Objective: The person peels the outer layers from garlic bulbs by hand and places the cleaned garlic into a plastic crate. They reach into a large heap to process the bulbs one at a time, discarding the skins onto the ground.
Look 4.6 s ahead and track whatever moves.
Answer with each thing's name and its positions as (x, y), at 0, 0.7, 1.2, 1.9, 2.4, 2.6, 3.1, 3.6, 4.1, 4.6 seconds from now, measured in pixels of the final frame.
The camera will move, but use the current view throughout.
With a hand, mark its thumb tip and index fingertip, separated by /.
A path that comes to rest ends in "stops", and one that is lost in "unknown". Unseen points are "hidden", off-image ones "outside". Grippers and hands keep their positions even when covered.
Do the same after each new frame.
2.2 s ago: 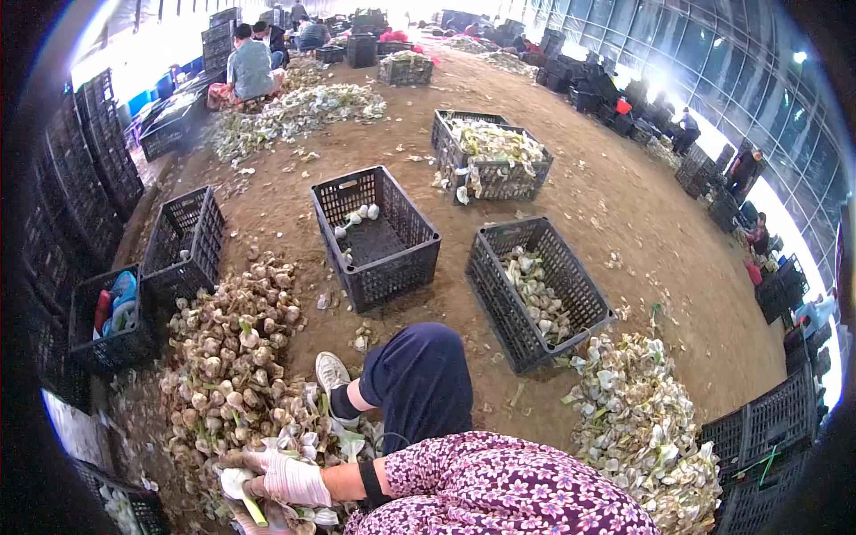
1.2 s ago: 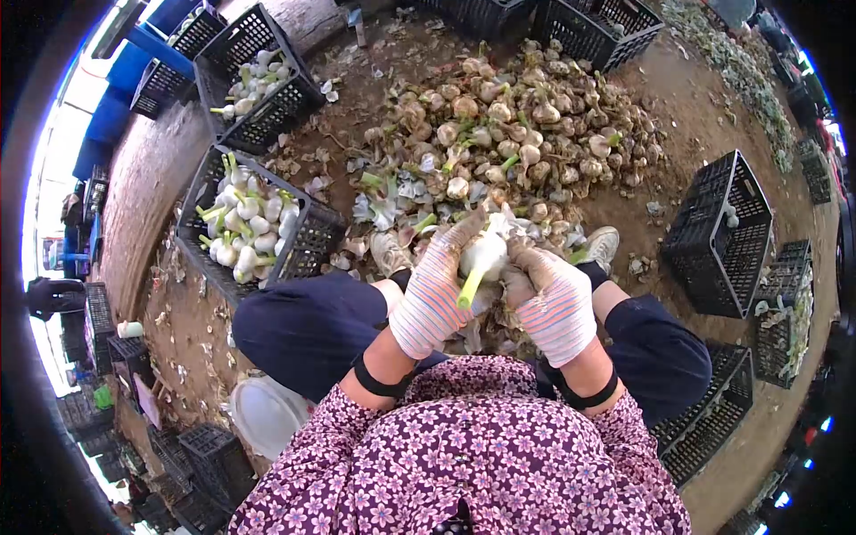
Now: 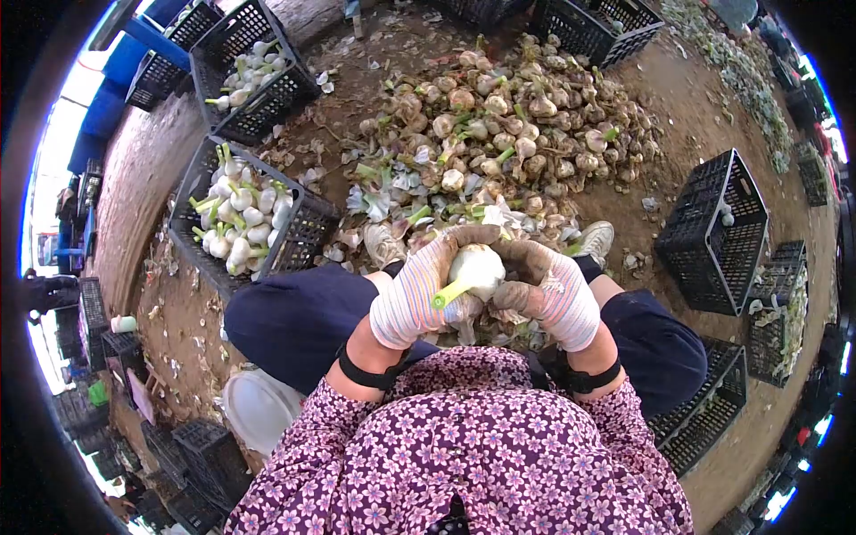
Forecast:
garlic bulb with long green stem: (476, 272) (481, 274) (466, 248) hidden hidden hidden hidden hidden hidden hidden
garlic bulb with slim pale stem: hidden hidden hidden hidden (501, 216) (500, 220) (506, 268) (491, 259) (463, 255) (483, 263)
left hand: (494, 305)/(490, 232) (496, 294)/(489, 224) (458, 237)/(459, 210) (351, 176)/(365, 185) (513, 240)/(498, 192) (520, 249)/(501, 184) (525, 297)/(522, 225) (508, 281)/(496, 236) (476, 257)/(477, 230) (495, 278)/(470, 199)
right hand: (495, 289)/(488, 250) (537, 226)/(530, 212) (513, 232)/(507, 227) (541, 213)/(542, 205) (542, 206)/(533, 188) (525, 216)/(516, 201) (532, 272)/(512, 248) (521, 273)/(516, 237) (513, 285)/(507, 258) (503, 286)/(506, 237)

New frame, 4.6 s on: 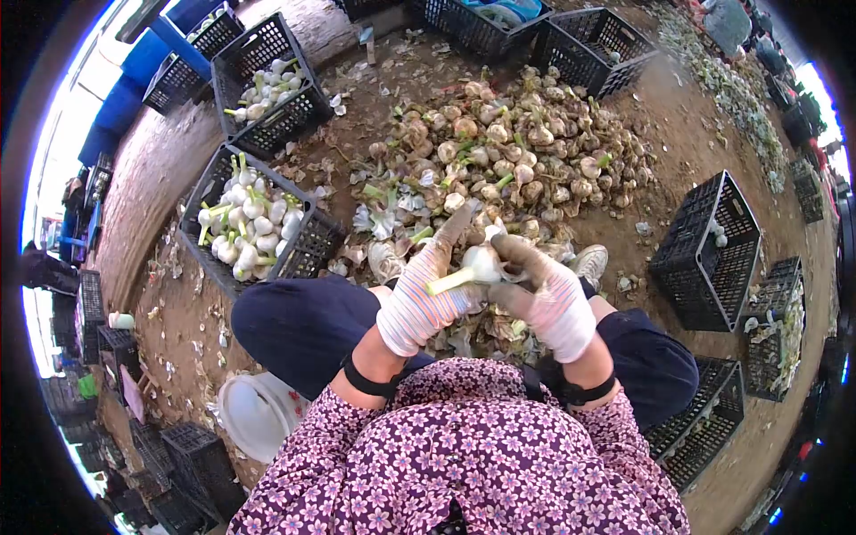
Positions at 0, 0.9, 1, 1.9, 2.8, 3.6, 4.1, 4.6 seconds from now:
large garlic bulb with thick green stem: hidden hidden hidden (482, 247) (468, 263) (445, 259) (461, 268) (461, 261)
left hand: (490, 279)/(469, 210) (301, 191)/(317, 183) (354, 192)/(366, 189) (487, 269)/(475, 208) (489, 284)/(480, 234) (437, 253)/(451, 216) (486, 294)/(469, 226) (468, 273)/(471, 224)
right hand: (498, 288)/(501, 245) (532, 236)/(532, 228) (526, 237)/(528, 227) (505, 255)/(498, 231) (523, 270)/(513, 241) (501, 292)/(507, 250) (485, 260)/(485, 249) (464, 290)/(474, 238)

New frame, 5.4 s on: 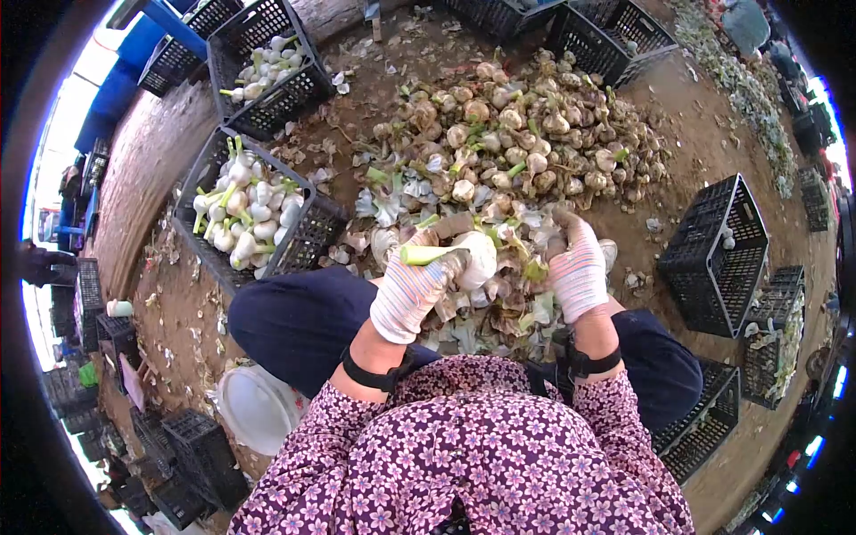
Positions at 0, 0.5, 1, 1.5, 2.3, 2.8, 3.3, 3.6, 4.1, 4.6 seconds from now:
large garlic bulb with thick green stem: (472, 259) (473, 258) (472, 266) (414, 234) hidden hidden hidden hidden hidden hidden
purple-tinged garlic bulb: hidden hidden hidden hidden (499, 206) (497, 218) (492, 224) (504, 236) (492, 265) (475, 241)
left hand: (464, 248)/(468, 225) (472, 255)/(472, 229) (471, 264)/(472, 231) (380, 229)/(394, 190) (494, 278)/(466, 262) (503, 310)/(494, 300) (509, 243)/(499, 199) (511, 247)/(507, 184) (520, 264)/(505, 224) (479, 245)/(471, 213)
right hand: (555, 244)/(551, 215) (483, 280)/(492, 231) (512, 265)/(513, 229) (460, 308)/(445, 268) (526, 323)/(527, 312) (501, 220)/(494, 216) (518, 227)/(508, 208) (521, 226)/(515, 209) (525, 259)/(515, 241) (513, 259)/(511, 229)

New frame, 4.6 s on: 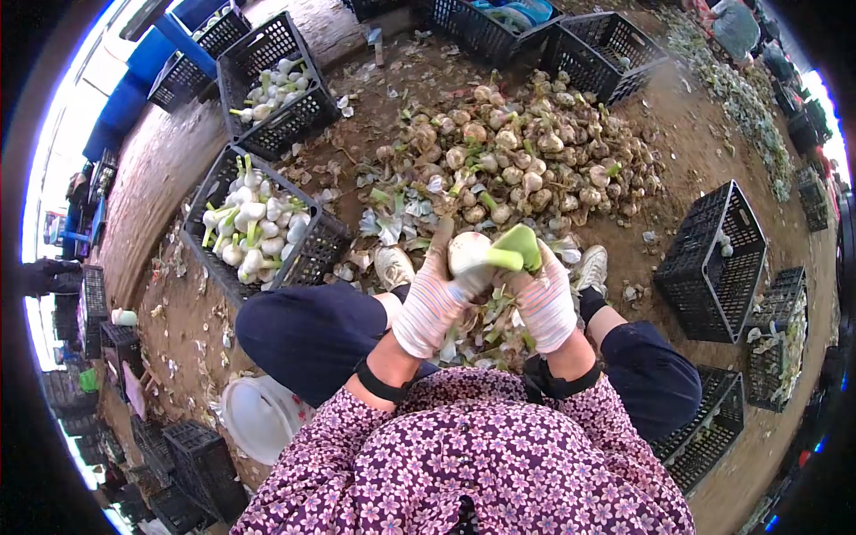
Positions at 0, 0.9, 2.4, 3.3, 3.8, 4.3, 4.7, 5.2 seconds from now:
purple-tinged garlic bulb: (471, 254) (493, 269) (459, 283) hidden hidden hidden hidden hidden
small garlic bulb with green stem: (499, 213) (499, 213) (499, 213) (492, 208) (456, 239) (466, 261) (468, 261) (476, 281)
left hand: (472, 256)/(466, 228) (478, 286)/(473, 256) (444, 261)/(447, 252) (444, 247)/(440, 232) (463, 268)/(454, 215) (485, 290)/(471, 234) (460, 262)/(465, 246) (485, 309)/(477, 251)
right hand: (505, 269)/(503, 242) (501, 290)/(504, 240) (475, 300)/(445, 284) (489, 209)/(487, 211) (466, 235)/(466, 220) (488, 267)/(476, 242) (495, 268)/(492, 247) (484, 249)/(482, 238)

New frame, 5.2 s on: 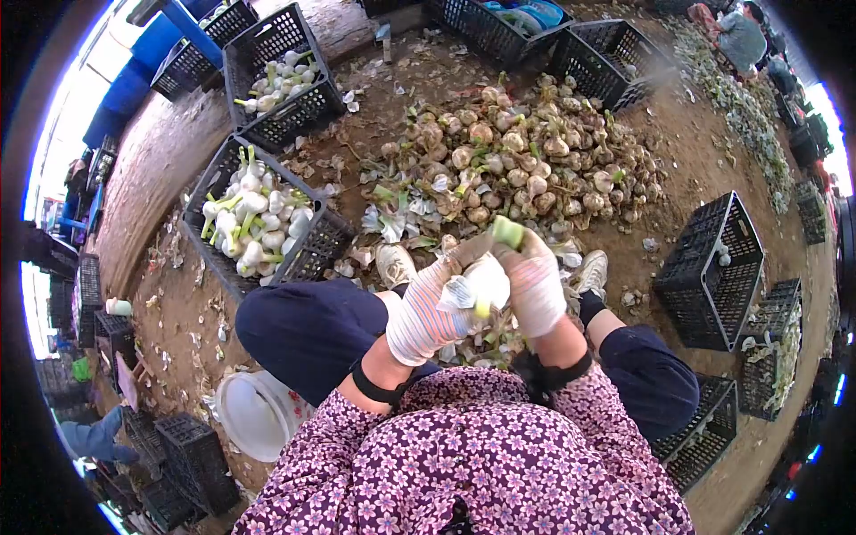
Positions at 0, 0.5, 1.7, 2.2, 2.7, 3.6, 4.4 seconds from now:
small garlic bulb with green stem: (486, 282) (485, 276) (453, 245) (265, 209) hidden hidden hidden
garlic bulb with short green stem: hidden hidden hidden hidden (480, 178) (465, 253) (474, 268)
left hand: (496, 310)/(488, 251) (473, 279)/(481, 247) (434, 236)/(435, 219) (374, 247)/(359, 249) (427, 234)/(419, 225) (490, 281)/(471, 225) (478, 287)/(481, 243)
right hand: (493, 250)/(491, 238) (501, 288)/(495, 247) (449, 250)/(438, 222) (355, 216)/(344, 164) (470, 178)/(471, 175) (490, 258)/(474, 243) (508, 257)/(498, 239)

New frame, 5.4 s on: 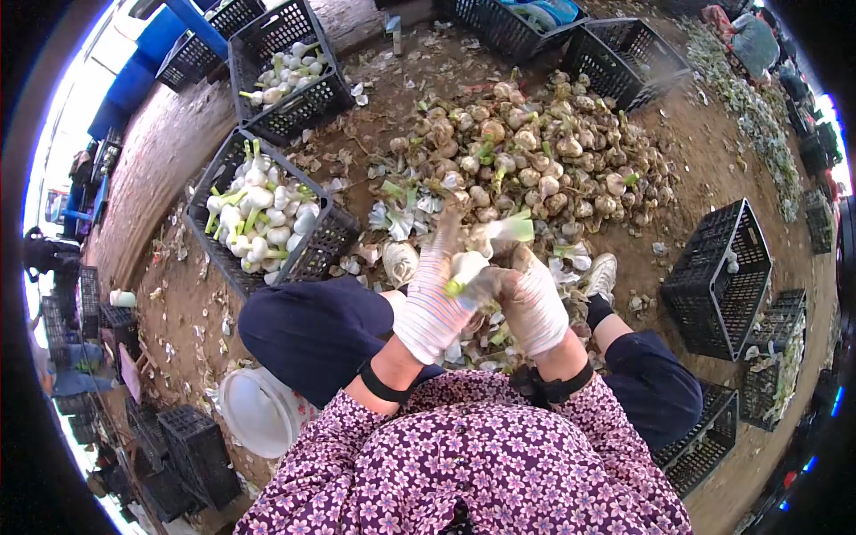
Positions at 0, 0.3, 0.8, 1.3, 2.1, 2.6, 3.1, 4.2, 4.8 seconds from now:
round garlic bulb with green stem: hidden hidden (527, 230) (488, 254) (495, 282) (492, 277) (493, 285) (501, 278) (491, 269)
left hand: (478, 269)/(491, 222) (474, 276)/(458, 229) (303, 202)/(331, 191) (488, 253)/(473, 231) (520, 327)/(501, 236) (503, 281)/(484, 242) (508, 322)/(498, 248) (474, 272)/(473, 266) (398, 231)/(409, 225)
right hand: (486, 274)/(477, 254) (482, 257)/(483, 251) (524, 240)/(522, 230) (487, 275)/(496, 245) (522, 286)/(503, 267) (517, 283)/(521, 257) (523, 296)/(513, 254) (505, 298)/(503, 251) (496, 296)/(482, 261)

